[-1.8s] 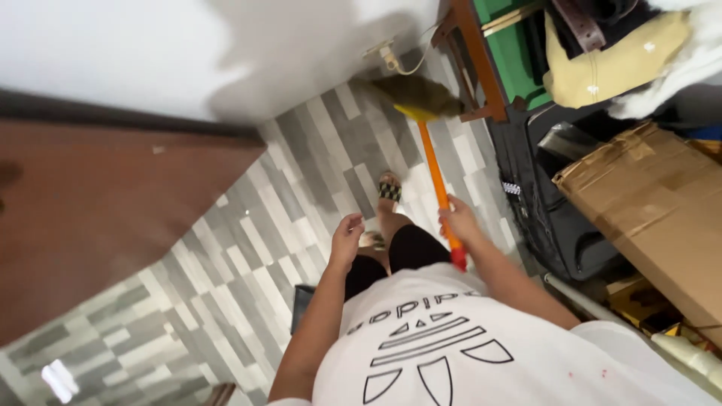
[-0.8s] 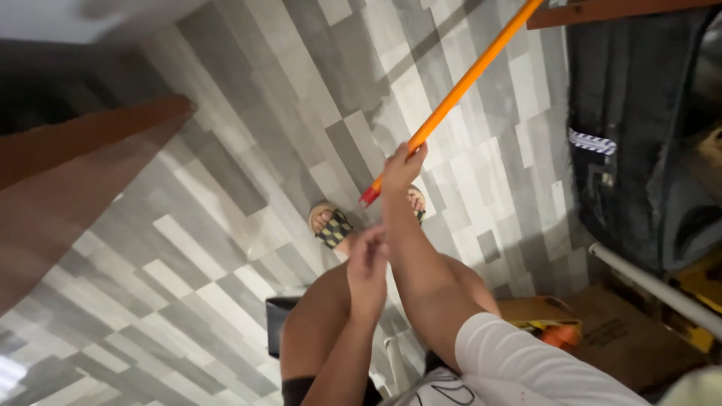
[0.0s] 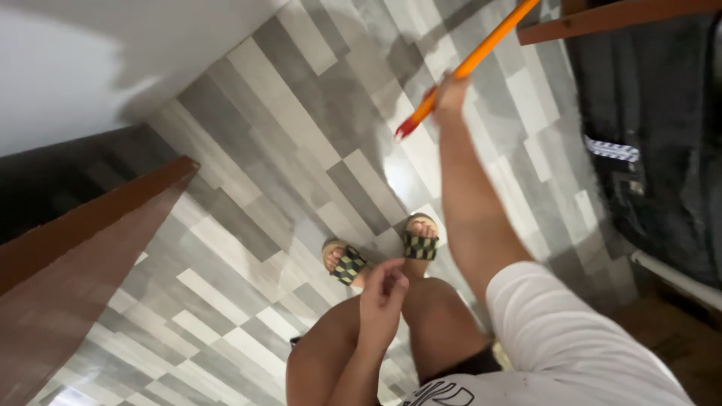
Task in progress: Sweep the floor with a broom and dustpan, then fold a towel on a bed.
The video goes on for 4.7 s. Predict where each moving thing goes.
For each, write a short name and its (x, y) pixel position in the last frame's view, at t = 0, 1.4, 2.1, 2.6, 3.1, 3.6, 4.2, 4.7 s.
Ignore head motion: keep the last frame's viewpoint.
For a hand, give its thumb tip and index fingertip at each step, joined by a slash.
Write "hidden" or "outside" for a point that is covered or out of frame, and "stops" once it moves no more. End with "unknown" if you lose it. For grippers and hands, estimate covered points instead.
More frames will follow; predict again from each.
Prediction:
orange-handled broom: (510, 23) (488, 283) (487, 192) (526, 311) (498, 291) (411, 360) (657, 324) (458, 360)
left hand: (407, 280)/(403, 262) outside outside outside/(666, 382) (621, 235)/(620, 237) (714, 384)/(703, 378) outside outside
right hand: (450, 70)/(456, 70) outside outside/(709, 390) outside outside outside outside outside

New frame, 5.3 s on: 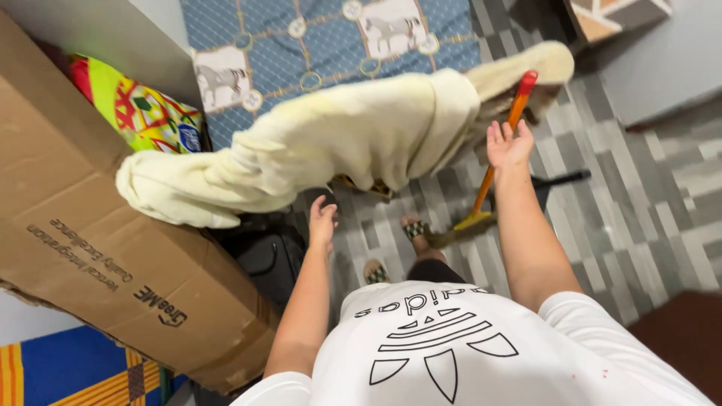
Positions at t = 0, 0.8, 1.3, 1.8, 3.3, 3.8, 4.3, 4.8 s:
orange-handled broom: (487, 180) (477, 165) stops
pale yellow towel: (355, 133) (336, 133) (316, 167) (364, 365) (390, 392) outside (429, 405) (391, 375)
left hand: (335, 208)/(327, 197) (286, 194)/(278, 195) (288, 269)/(293, 268) outside outside outside outside/(401, 402) outside
right hand: (523, 123)/(508, 123) (428, 119)/(422, 103) (408, 280)/(394, 290) (393, 349)/(379, 342) (399, 367)/(382, 348) outside (457, 393)/(438, 397) (408, 326)/(397, 342)

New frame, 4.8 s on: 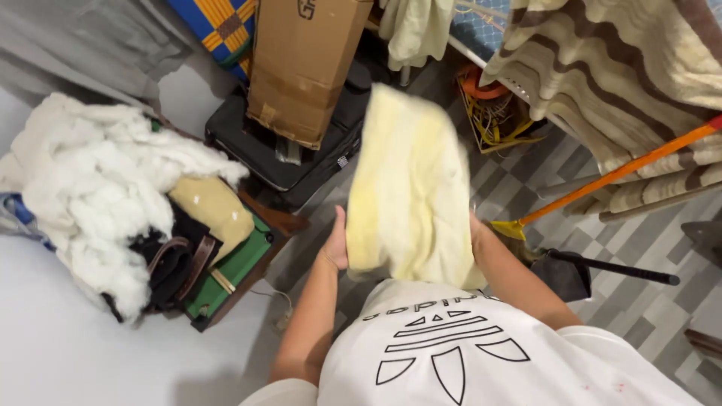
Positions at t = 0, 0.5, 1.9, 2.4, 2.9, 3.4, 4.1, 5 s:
orange-handled broom: (575, 195) (575, 195) (575, 195) (566, 200) (561, 200) (576, 239) (552, 227) (562, 194)
pale yellow towel: (408, 192) (425, 170) outside outside stops
brown and cream striped towel: (615, 96) (615, 96) (615, 96) (615, 96) (588, 67) (582, 81) (464, 149) (440, 129)
left hand: (336, 205)/(377, 210) (378, 152)/(382, 147) outside (597, 48)/(614, 41) (649, 66)/(623, 89) (567, 122)/(535, 132) (403, 139)/(407, 140) (438, 119)/(439, 110)
right hand: (461, 176)/(434, 184) (479, 171)/(481, 157) outside (631, 154)/(662, 173) (624, 141)/(643, 142) (679, 214)/(675, 223) (618, 192)/(637, 193) (473, 132)/(469, 125)

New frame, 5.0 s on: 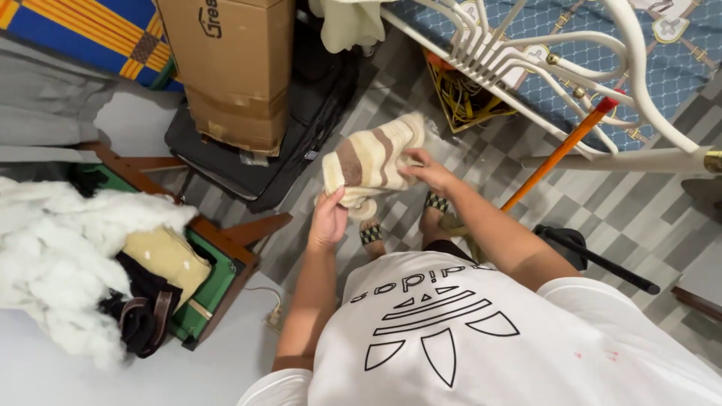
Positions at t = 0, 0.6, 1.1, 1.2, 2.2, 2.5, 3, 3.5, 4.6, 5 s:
brown and cream striped towel: (370, 164) (400, 204) (489, 335) (531, 371) outside outside outside outside outside outside
left hand: (341, 188)/(347, 170) (375, 226)/(376, 219) (482, 370)/(512, 326) (526, 398)/(543, 373) outside outside outside outside (674, 20)/(629, 18) outside
right hand: (400, 170)/(404, 150) (438, 223)/(444, 213) (508, 339)/(510, 321) (551, 383)/(550, 366) outside outside outside outside outside outside

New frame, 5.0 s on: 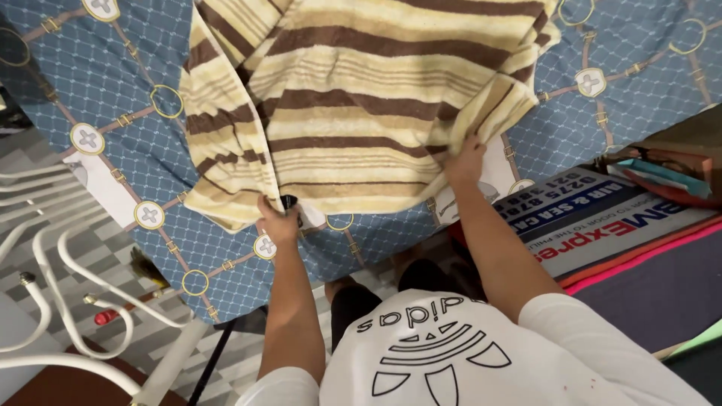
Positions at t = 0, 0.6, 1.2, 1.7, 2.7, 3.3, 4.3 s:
brown and cream striped towel: (367, 107) (392, 115) (266, 160) (266, 175) (306, 157) (318, 164) (198, 208)
left hand: (294, 207)/(254, 197) (244, 261)/(249, 254) (223, 264)/(226, 258) (210, 272)/(194, 266) (264, 252)/(257, 254) (268, 301)/(262, 296) (61, 360)/(64, 339)
right hand: (445, 150)/(475, 128) (542, 159)/(543, 147) (303, 271)/(290, 248) (389, 192)/(388, 178) (429, 176)/(432, 167) (488, 232)/(488, 220) (564, 128)/(579, 123)

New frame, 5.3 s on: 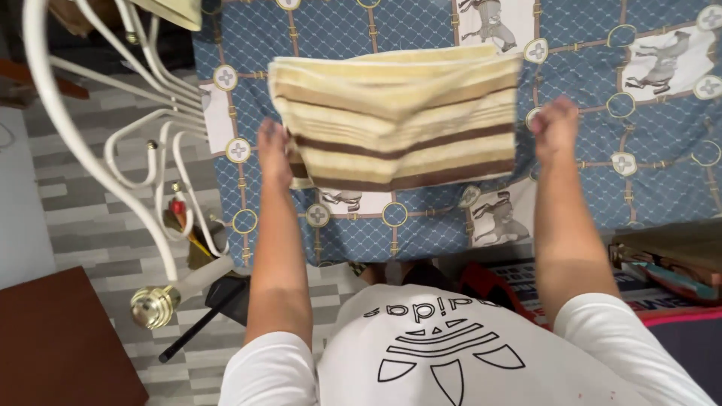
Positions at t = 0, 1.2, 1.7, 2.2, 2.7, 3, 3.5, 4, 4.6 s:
brown and cream striped towel: (395, 122) (417, 118) (419, 145) (368, 132) (357, 150) (356, 150) (347, 117) outside (42, 35)
left hand: (279, 129)/(268, 121) (338, 192)/(336, 193) (311, 223)/(308, 215) (335, 211)/(329, 206) (342, 202)/(342, 214) (335, 202)/(341, 200) (347, 185)/(355, 163) outside (76, 93)/(76, 71)
right hand: (547, 105)/(560, 95) (537, 148)/(531, 143) (530, 178)/(533, 172) (363, 205)/(364, 186) (410, 191)/(417, 170) (402, 185)/(414, 170) (312, 108)/(327, 73) outside (45, 78)/(51, 15)

